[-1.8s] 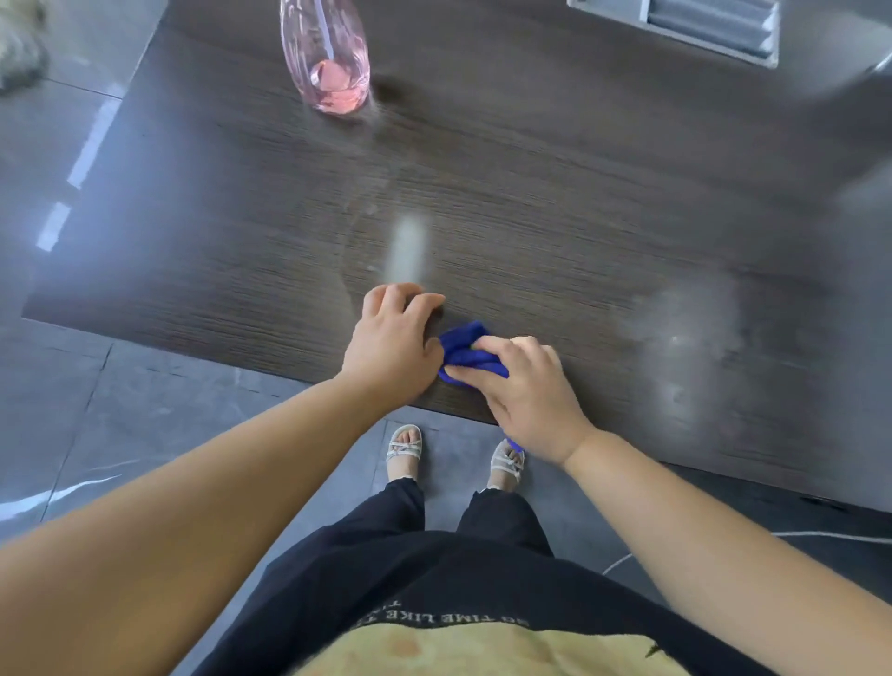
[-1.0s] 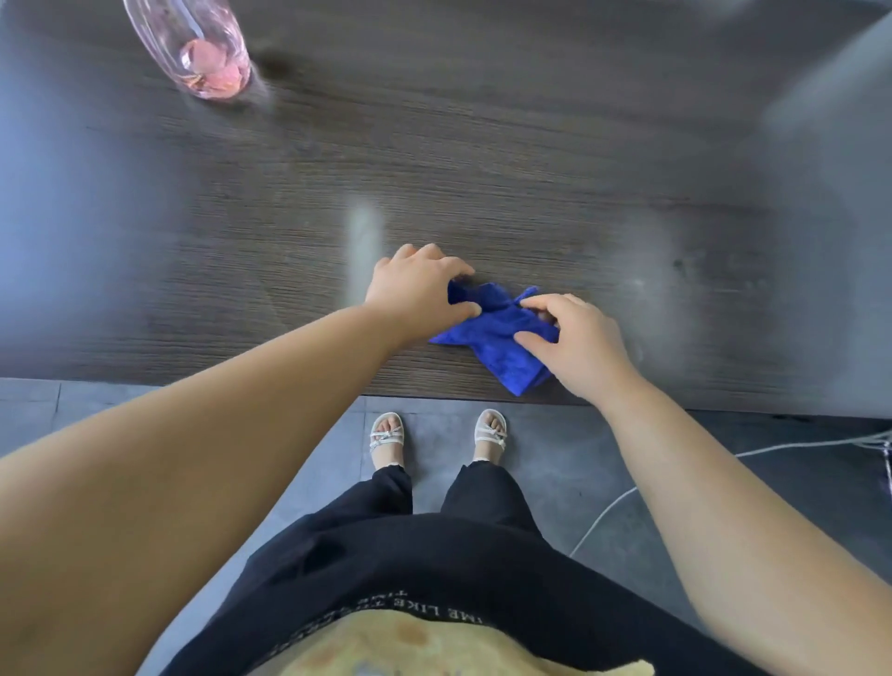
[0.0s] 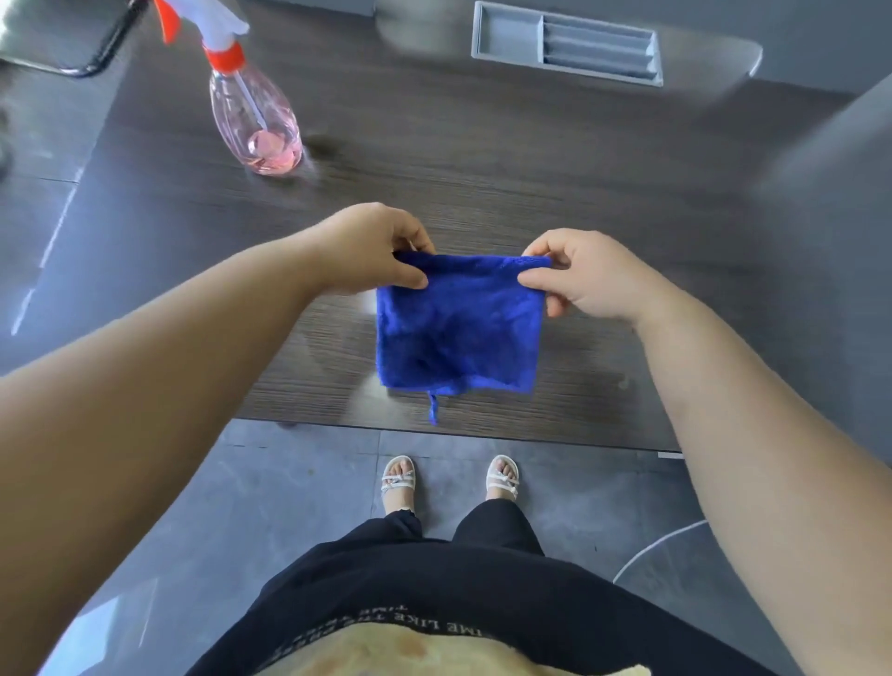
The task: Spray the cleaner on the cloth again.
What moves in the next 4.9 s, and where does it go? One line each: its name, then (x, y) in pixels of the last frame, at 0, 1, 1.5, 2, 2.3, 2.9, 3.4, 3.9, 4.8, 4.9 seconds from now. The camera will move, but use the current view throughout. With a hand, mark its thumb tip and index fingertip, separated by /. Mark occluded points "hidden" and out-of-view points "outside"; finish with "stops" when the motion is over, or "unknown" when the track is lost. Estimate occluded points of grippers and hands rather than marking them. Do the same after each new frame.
blue cloth: (460, 323) (415, 282) (350, 249) stops
pink spray bottle: (248, 100) (248, 100) (248, 100) (250, 103) (271, 118) (348, 122) (474, 289) (501, 303) (485, 290) (479, 282)
left hand: (425, 281)/(431, 263) (359, 304)/(375, 269) (307, 254)/(281, 216) (291, 293)/(231, 235) (292, 293)/(228, 231) (290, 294)/(232, 239) (336, 309)/(285, 250) (353, 339)/(289, 255) (359, 339)/(363, 267) (362, 340)/(365, 267)
right hand: (521, 277)/(521, 274) (447, 291)/(451, 271) (373, 230)/(392, 225) (224, 111)/(239, 69) (212, 94)/(249, 61) (266, 94)/(247, 59) (383, 264)/(358, 246) (411, 267)/(390, 253) (393, 252)/(367, 235) (383, 247)/(364, 228)

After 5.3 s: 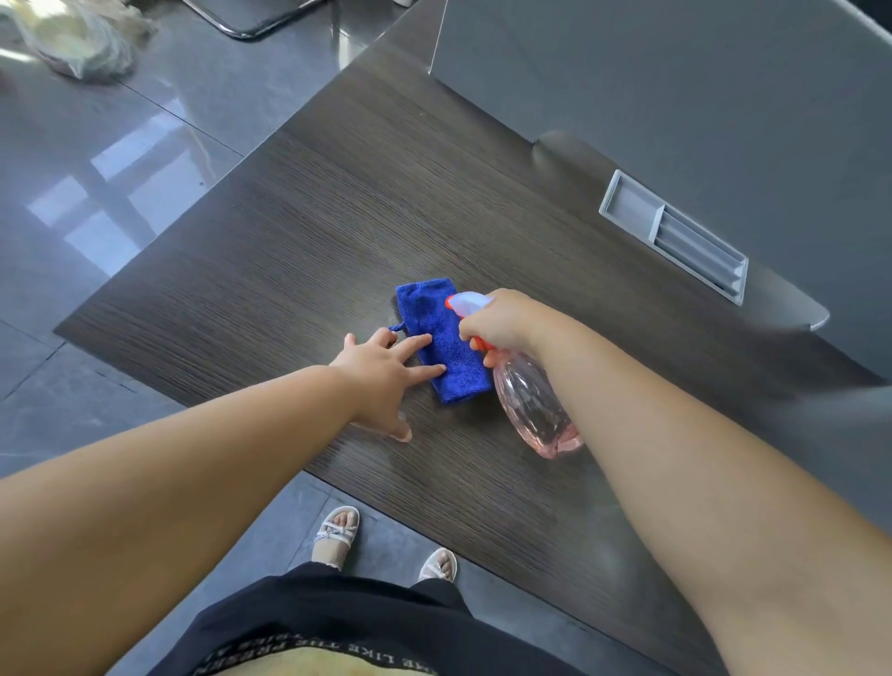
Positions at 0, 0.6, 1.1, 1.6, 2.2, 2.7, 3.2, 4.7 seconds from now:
pink spray bottle: (525, 386) (547, 428) (541, 419) (538, 406) (561, 456) (530, 401) (542, 401) (509, 353)
left hand: (414, 434)/(447, 361) (412, 438)/(448, 361) (411, 445)/(451, 370) (411, 445)/(451, 371) (410, 447)/(450, 370) (400, 365)/(416, 325) (375, 389)/(387, 316) (352, 353)/(345, 288)
right hand: (464, 328)/(455, 311) (484, 377)/(466, 362) (480, 359)/(468, 343) (475, 351)/(458, 320) (491, 398)/(480, 389) (472, 341)/(464, 328) (477, 349)/(470, 336) (454, 258)/(447, 238)

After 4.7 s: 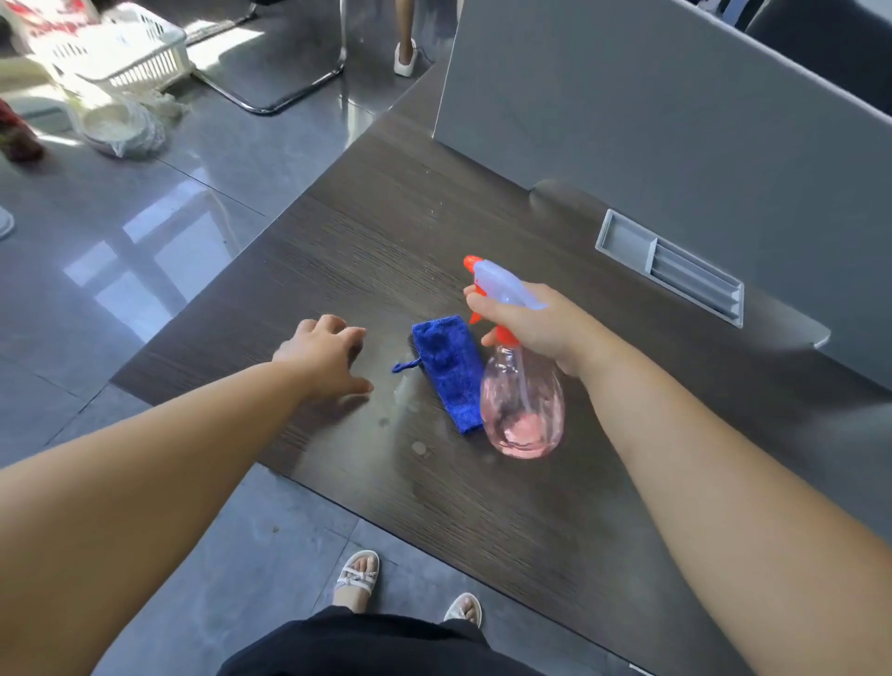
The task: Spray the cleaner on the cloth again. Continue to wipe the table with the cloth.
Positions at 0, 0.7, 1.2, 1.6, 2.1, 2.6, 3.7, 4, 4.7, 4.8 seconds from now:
blue cloth: (452, 371) (452, 371) (452, 371) (452, 372) (493, 359) (447, 354) (443, 394) (404, 372) (478, 426) (519, 381)
pink spray bottle: (519, 379) (375, 265) (360, 225) (355, 230) stops
left hand: (374, 388)/(364, 329) (343, 410)/(323, 321) (343, 411)/(323, 319) (343, 410)/(322, 320) (380, 405)/(367, 338) (387, 415)/(367, 333) (379, 411)/(369, 334) (359, 368)/(364, 334) (387, 410)/(402, 379) (393, 416)/(408, 383)
right hand: (464, 297)/(457, 280) (326, 249)/(377, 221) (339, 259)/(382, 220) (469, 336)/(498, 315) (509, 355)/(510, 334) (428, 403)/(442, 357) (452, 431)/(441, 399) (390, 409)/(394, 375) (481, 463)/(470, 429) (505, 404)/(513, 373)

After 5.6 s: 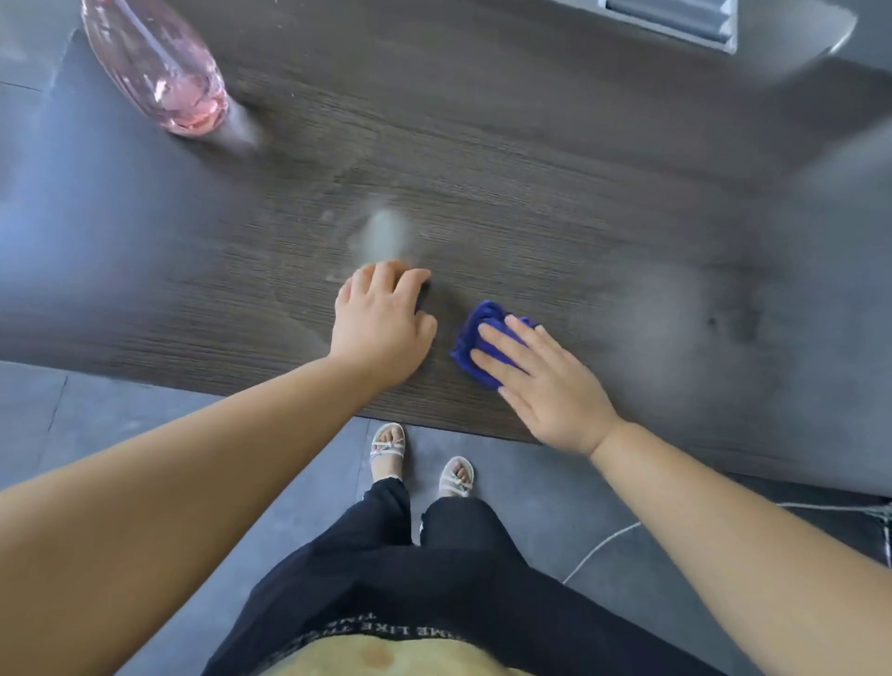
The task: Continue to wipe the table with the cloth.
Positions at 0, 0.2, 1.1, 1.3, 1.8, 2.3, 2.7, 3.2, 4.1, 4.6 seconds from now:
blue cloth: (489, 340) (622, 270) (724, 330) (627, 329) (609, 323) (533, 314) (511, 226) (434, 210) (372, 111) (332, 84)
left hand: (424, 309)/(423, 270) (464, 330)/(462, 294) (548, 367)/(536, 317) (553, 365)/(535, 321) (537, 376)/(533, 319) (501, 328)/(506, 303) (377, 300)/(334, 203) (369, 299)/(320, 205) (319, 276)/(233, 191) (318, 278)/(237, 197)
right hand: (500, 380)/(476, 347) (588, 293)/(611, 259) (700, 353)/(715, 314) (598, 372)/(603, 330) (583, 366)/(586, 320) (527, 364)/(514, 319) (477, 271)/(493, 226) (413, 261)/(416, 217) (355, 158)/(355, 112) (324, 139)/(315, 90)

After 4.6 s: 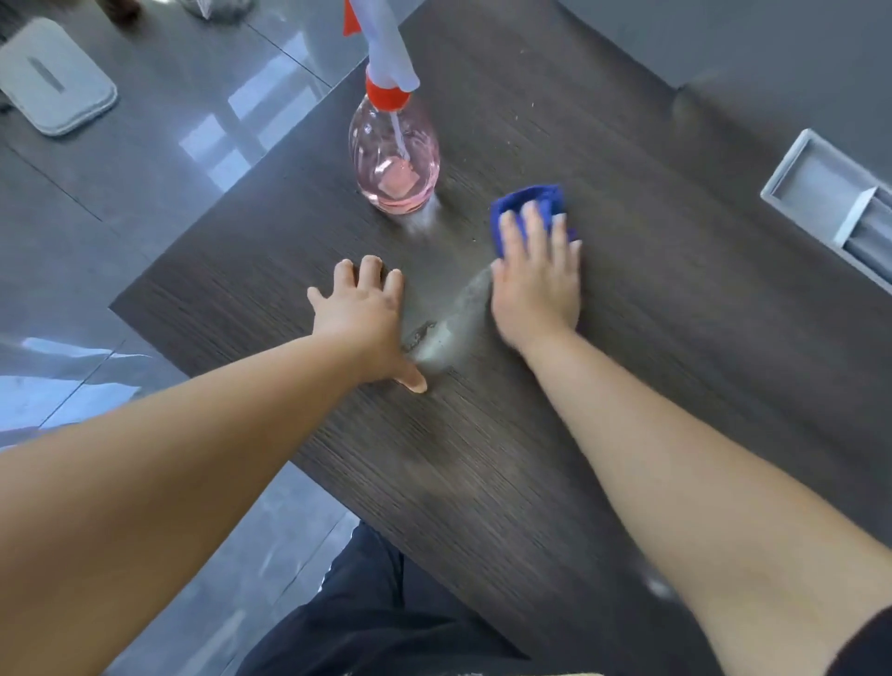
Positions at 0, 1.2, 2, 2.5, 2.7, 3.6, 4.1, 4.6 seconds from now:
blue cloth: (530, 217) (509, 73) (494, 285) (441, 392) (571, 309) (762, 511) (847, 575) (869, 486)
left hand: (426, 391)/(394, 277) (454, 356)/(407, 268) (444, 336)/(407, 240) (378, 334)/(400, 295) (384, 361)/(410, 323) (558, 425)/(576, 383) (626, 481)/(645, 424) (616, 424)/(624, 308)
right hand: (497, 260)/(512, 213) (497, 116)/(495, 73) (508, 328)/(482, 298) (458, 435)/(430, 404) (536, 342)/(558, 297) (714, 526)/(750, 494) (790, 572)/(837, 555) (804, 481)/(850, 462)

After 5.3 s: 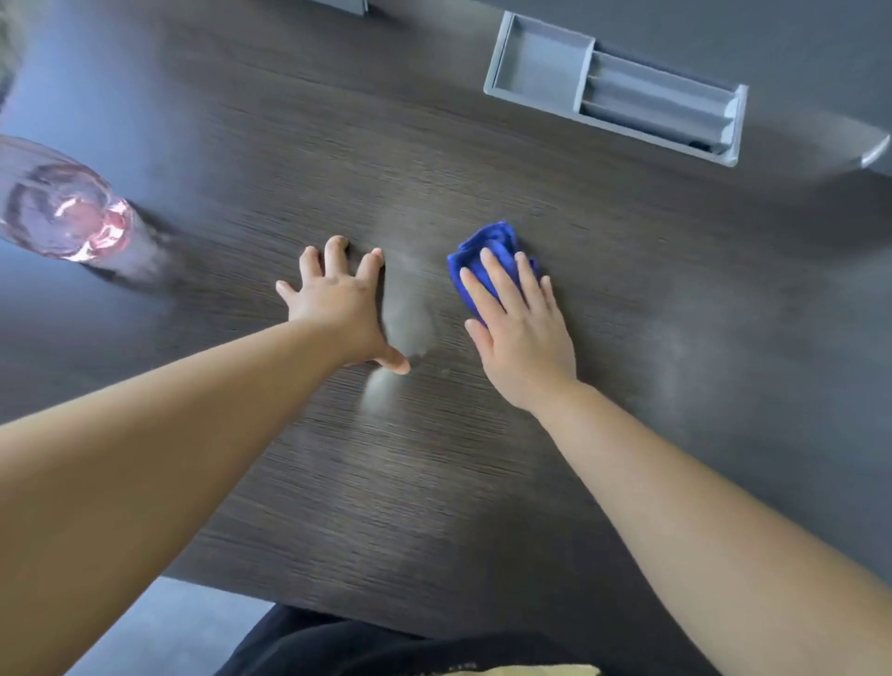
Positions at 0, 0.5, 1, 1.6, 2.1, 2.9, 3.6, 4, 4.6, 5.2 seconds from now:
blue cloth: (489, 265) (447, 213) (405, 163) (409, 84) (374, 152) (561, 246) (635, 313) (640, 225) (685, 316) (682, 368)
left hand: (409, 375)/(378, 252) (412, 371)/(378, 247) (411, 370)/(376, 247) (411, 367)/(373, 244) (409, 368)/(375, 246) (413, 367)/(376, 245) (557, 390)/(559, 306) (597, 419)/(587, 302) stops
right hand: (469, 322)/(464, 279) (438, 267)/(425, 230) (418, 206)/(394, 168) (383, 131)/(381, 82) (377, 210)/(360, 167) (524, 284)/(541, 239) (632, 359)/(625, 314) (619, 268)/(621, 223) (665, 369)/(649, 331) (681, 416)/(663, 373)

